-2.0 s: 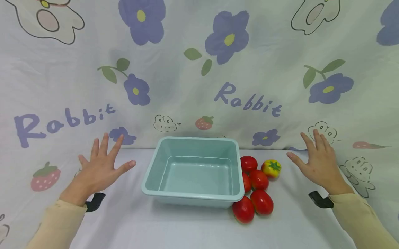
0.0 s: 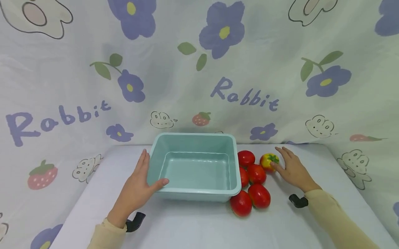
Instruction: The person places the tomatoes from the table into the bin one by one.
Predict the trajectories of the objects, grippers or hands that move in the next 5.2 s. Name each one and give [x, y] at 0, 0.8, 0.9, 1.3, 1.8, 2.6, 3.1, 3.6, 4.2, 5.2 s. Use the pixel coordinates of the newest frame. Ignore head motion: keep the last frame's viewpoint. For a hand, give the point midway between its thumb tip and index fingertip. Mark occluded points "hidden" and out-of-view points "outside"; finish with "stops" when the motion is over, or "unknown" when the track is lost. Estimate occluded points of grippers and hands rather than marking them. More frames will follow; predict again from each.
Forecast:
yellow and red tomato: [269, 162] [268, 161] [270, 159] [274, 152] [267, 149] [251, 149] [241, 154] [230, 158] [223, 164] [173, 174]
right hand: [267, 157] [262, 159] [264, 157] [270, 150] [262, 147] [246, 147] [236, 152] [224, 159] [217, 164] [233, 153]

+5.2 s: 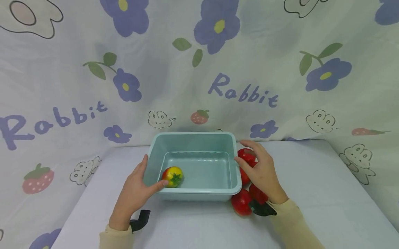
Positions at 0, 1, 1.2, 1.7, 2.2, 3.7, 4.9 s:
red tomato: [246, 156] [246, 156] [246, 156] [246, 156] [245, 156] [245, 149] [248, 139]
right hand: [232, 151] [243, 142] [243, 145] [242, 150] [240, 157] [243, 151] [248, 141]

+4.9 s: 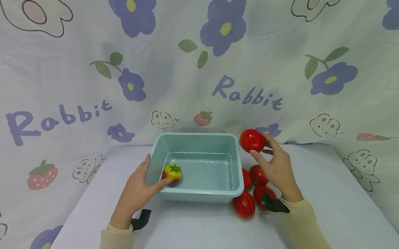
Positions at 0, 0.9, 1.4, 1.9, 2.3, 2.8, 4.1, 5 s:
red tomato: [252, 141] [227, 155] [220, 169] [222, 186] stops
right hand: [251, 143] [225, 158] [219, 165] [228, 160] [239, 154] [249, 152] [251, 168] [252, 173]

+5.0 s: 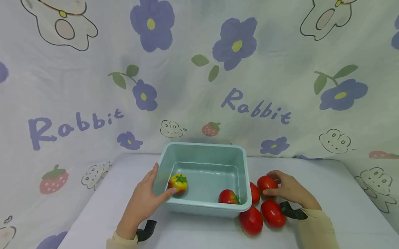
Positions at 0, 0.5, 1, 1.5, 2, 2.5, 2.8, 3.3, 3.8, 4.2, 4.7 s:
red tomato: [267, 186] [267, 176] [265, 172] [263, 167] [265, 164] [263, 163] [261, 162] [253, 162] [241, 167] [237, 168] [220, 174]
right hand: [260, 186] [261, 178] [259, 173] [256, 169] [257, 164] [256, 163] [254, 162] [247, 164] [234, 169] [230, 172] [240, 166]

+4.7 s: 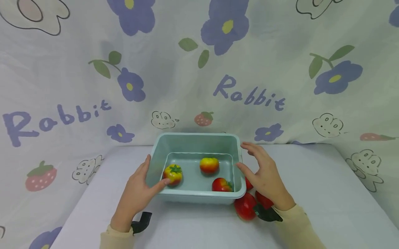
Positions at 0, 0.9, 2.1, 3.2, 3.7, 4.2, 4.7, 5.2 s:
red tomato: [248, 183] [248, 183] [248, 183] [248, 178] [249, 174] [251, 169] [252, 160] [253, 154]
right hand: [233, 156] [244, 157] [239, 171] [236, 179] [240, 175] [243, 169] [246, 159] [248, 153]

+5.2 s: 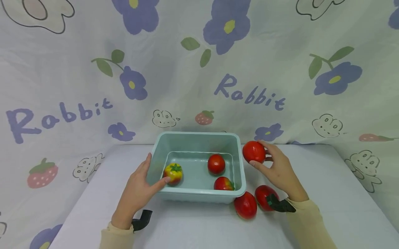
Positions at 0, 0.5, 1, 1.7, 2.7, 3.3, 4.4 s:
red tomato: [254, 153] [253, 150] [247, 151] [229, 161] [189, 169] stops
right hand: [248, 152] [248, 149] [244, 152] [225, 164] [236, 159] [249, 163] [259, 192]

